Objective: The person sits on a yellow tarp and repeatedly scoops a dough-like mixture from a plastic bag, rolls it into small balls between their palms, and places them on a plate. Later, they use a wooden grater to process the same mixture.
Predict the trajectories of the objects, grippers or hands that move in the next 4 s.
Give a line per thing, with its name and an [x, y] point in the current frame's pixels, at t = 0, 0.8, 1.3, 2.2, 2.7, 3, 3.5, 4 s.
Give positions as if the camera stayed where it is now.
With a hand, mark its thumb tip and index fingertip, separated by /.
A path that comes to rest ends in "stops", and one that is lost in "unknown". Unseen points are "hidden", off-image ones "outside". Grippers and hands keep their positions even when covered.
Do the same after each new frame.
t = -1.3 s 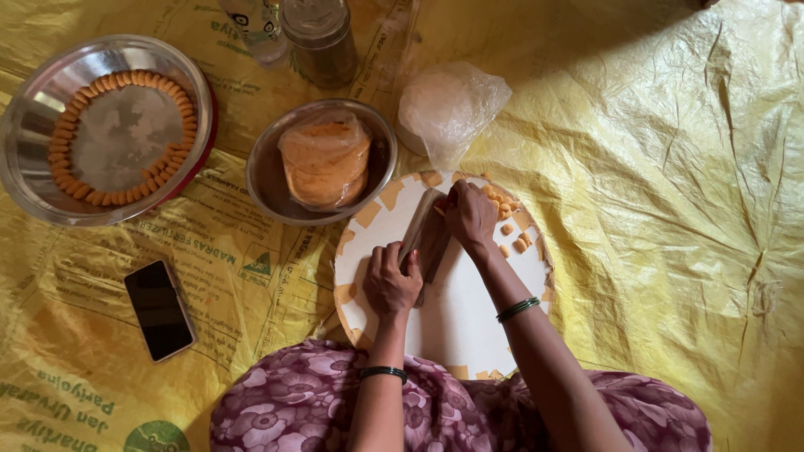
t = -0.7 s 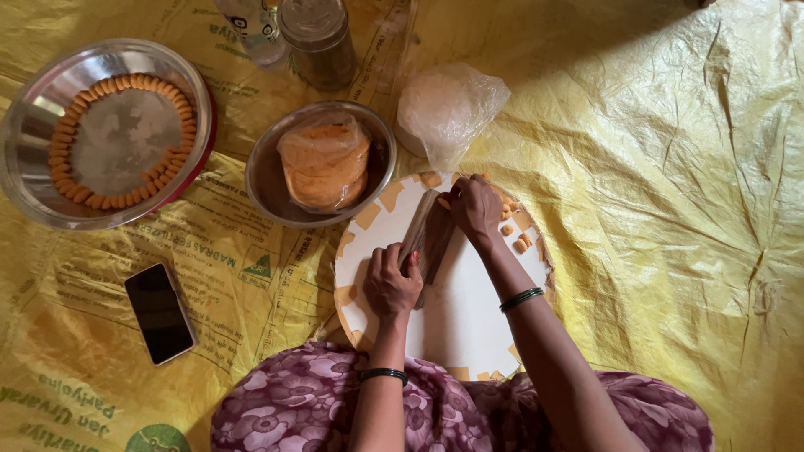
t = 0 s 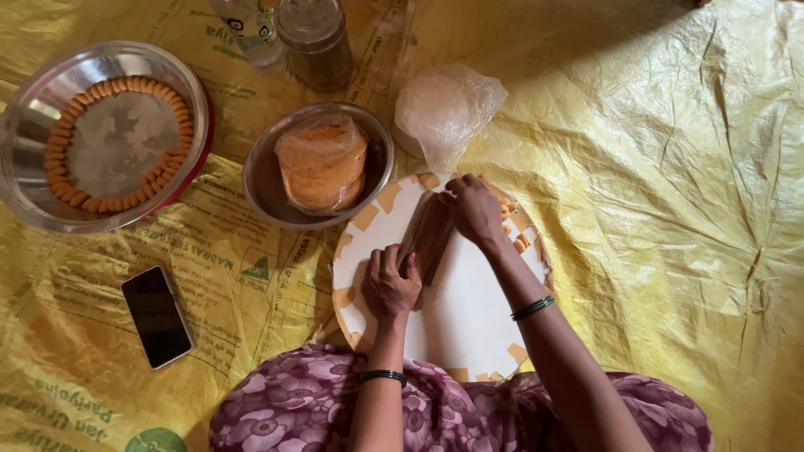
right hand: [450, 192]/[451, 192] [525, 227]/[525, 220] [502, 230]/[504, 228] [434, 226]/[429, 218] [432, 223]/[435, 214] [434, 218]/[444, 212] [432, 213]/[447, 211] [435, 207]/[451, 208]

